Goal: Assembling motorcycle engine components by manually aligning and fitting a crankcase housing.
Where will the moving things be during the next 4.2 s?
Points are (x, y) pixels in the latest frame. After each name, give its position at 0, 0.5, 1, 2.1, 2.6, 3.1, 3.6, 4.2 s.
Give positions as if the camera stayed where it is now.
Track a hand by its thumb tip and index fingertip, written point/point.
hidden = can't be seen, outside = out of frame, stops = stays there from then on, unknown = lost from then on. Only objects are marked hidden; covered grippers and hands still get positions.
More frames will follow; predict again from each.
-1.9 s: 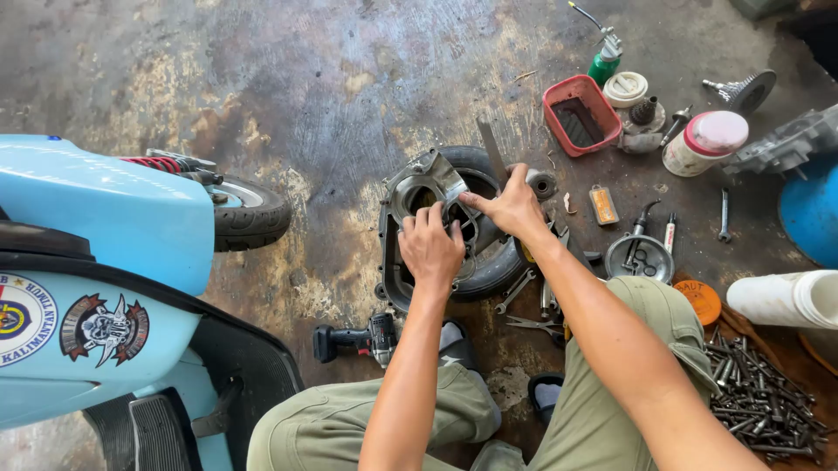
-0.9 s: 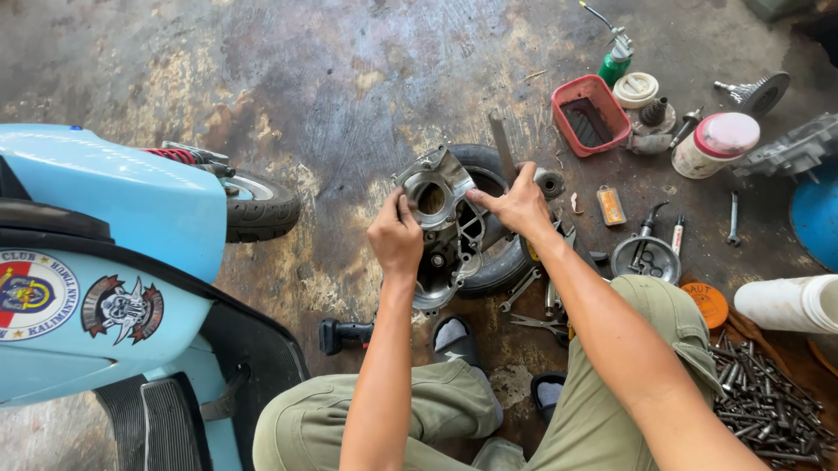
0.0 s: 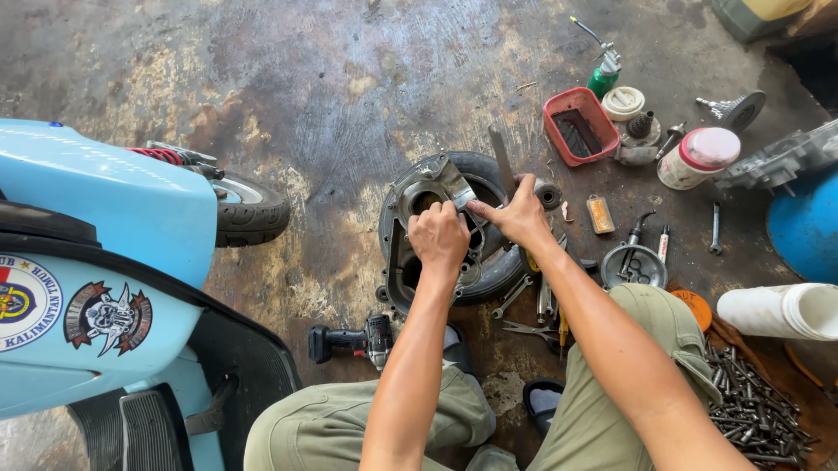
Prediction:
grey metal crankcase housing: (427, 238) (438, 237) (439, 240) (436, 243) (442, 242) (446, 242) (448, 243) (452, 246)
flat metal file with yellow handle: (511, 188) (511, 189) (512, 190) (516, 195) (517, 196) (515, 194) (512, 175) (480, 154)
left hand: (459, 217)/(449, 216) (406, 181)/(403, 168) (444, 171)/(441, 149) (412, 201)/(409, 177) (439, 189)/(435, 167) (438, 194)/(433, 173) (444, 192)/(428, 180) (435, 199)/(431, 185)
right hand: (473, 205)/(513, 186) (474, 206)/(514, 186) (476, 211)/(513, 192) (479, 212)/(518, 193) (483, 215)/(520, 196) (482, 214)/(517, 194) (483, 186)/(515, 171) (450, 188)/(478, 158)

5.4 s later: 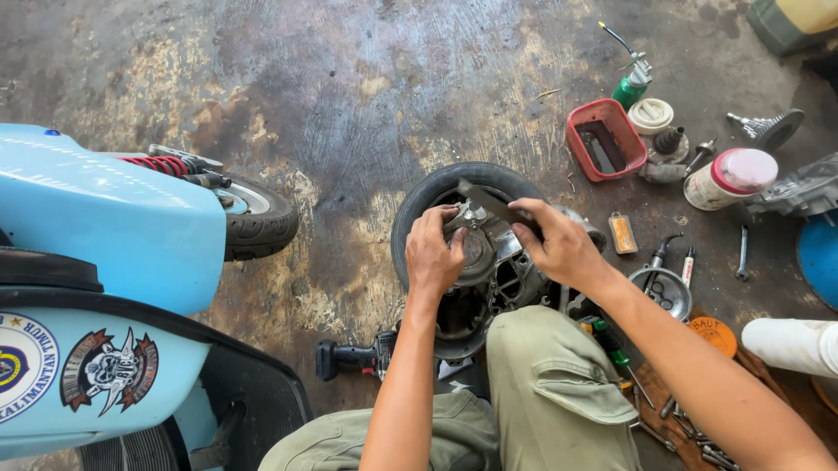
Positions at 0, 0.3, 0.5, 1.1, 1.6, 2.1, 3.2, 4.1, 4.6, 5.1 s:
flat metal file with yellow handle: (526, 224) (520, 226) (516, 227) (518, 225) (510, 224) (518, 224) (520, 223) (515, 226) (530, 223) (521, 221)
right hand: (515, 229)/(513, 205) (508, 231)/(499, 214) (509, 231)/(496, 217) (512, 227)/(504, 223) (502, 222)/(494, 218) (511, 224)/(506, 222) (512, 225)/(510, 225) (507, 227)/(506, 227) (519, 224)/(518, 223) (510, 221)/(509, 220)

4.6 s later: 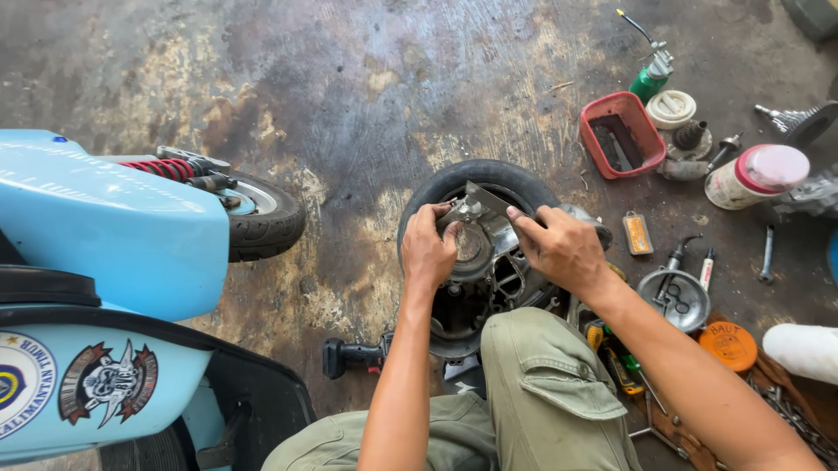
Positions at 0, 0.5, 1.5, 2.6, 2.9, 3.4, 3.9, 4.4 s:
flat metal file with yellow handle: (530, 224) (522, 222) (530, 225) (524, 229) (522, 230) (516, 210) (533, 185) (524, 221)
right hand: (519, 225)/(519, 224) (510, 222)/(510, 221) (520, 227)/(518, 225) (513, 230)/(511, 228) (512, 233)/(510, 232) (504, 211)/(502, 209) (520, 186)/(516, 183) (512, 223)/(510, 224)

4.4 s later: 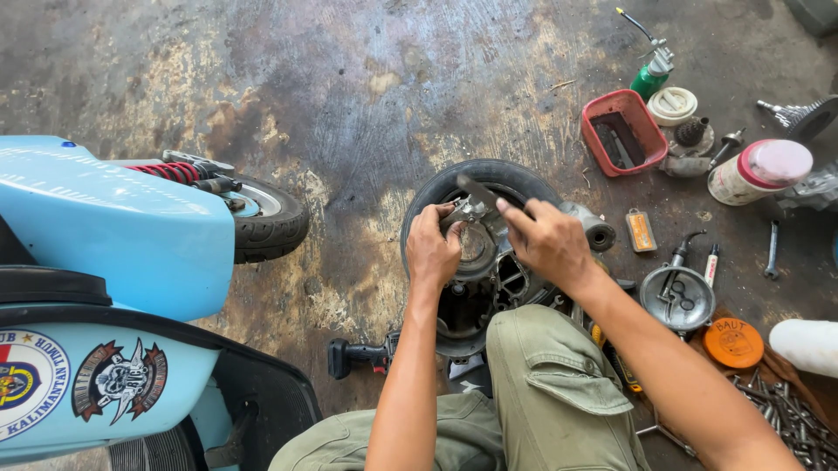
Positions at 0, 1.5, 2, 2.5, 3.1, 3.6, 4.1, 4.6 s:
flat metal file with yellow handle: (521, 217) (519, 216) (521, 217) (525, 224) (521, 211) (519, 230) (532, 196) (525, 222)
right hand: (509, 219)/(508, 220) (502, 215)/(499, 213) (507, 220)/(506, 217) (514, 225)/(514, 224) (507, 213)/(503, 211) (508, 230)/(506, 230) (512, 194)/(512, 197) (513, 225)/(510, 222)

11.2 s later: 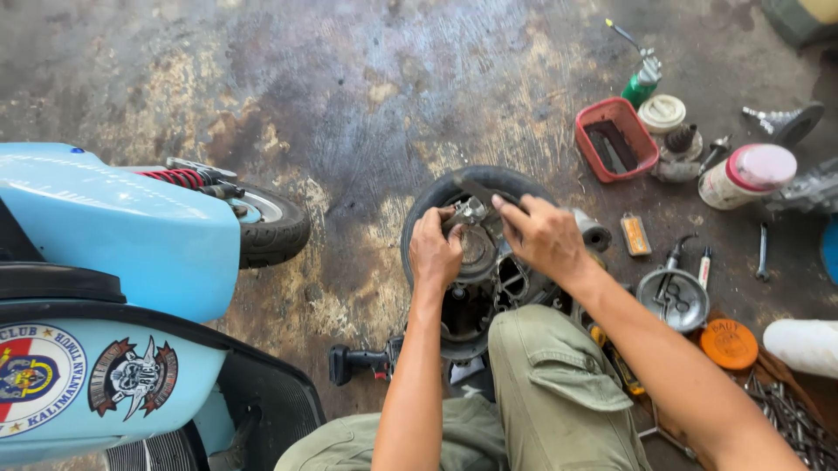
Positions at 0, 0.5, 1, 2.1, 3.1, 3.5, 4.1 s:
flat metal file with yellow handle: (519, 213) (518, 217) (525, 198) (537, 179) (538, 192) (546, 203) (548, 198)
left hand: (463, 227)/(451, 219) (463, 226)/(451, 218) (463, 226)/(452, 217) (460, 221)/(456, 215) (477, 202)/(469, 187) (492, 211)/(499, 191) (485, 176)/(494, 185)
right hand: (506, 215)/(501, 210) (506, 221)/(502, 216) (497, 198)/(501, 177) (516, 176)/(525, 153) (521, 196)/(527, 170) (533, 207)/(537, 183) (534, 201)/(540, 177)

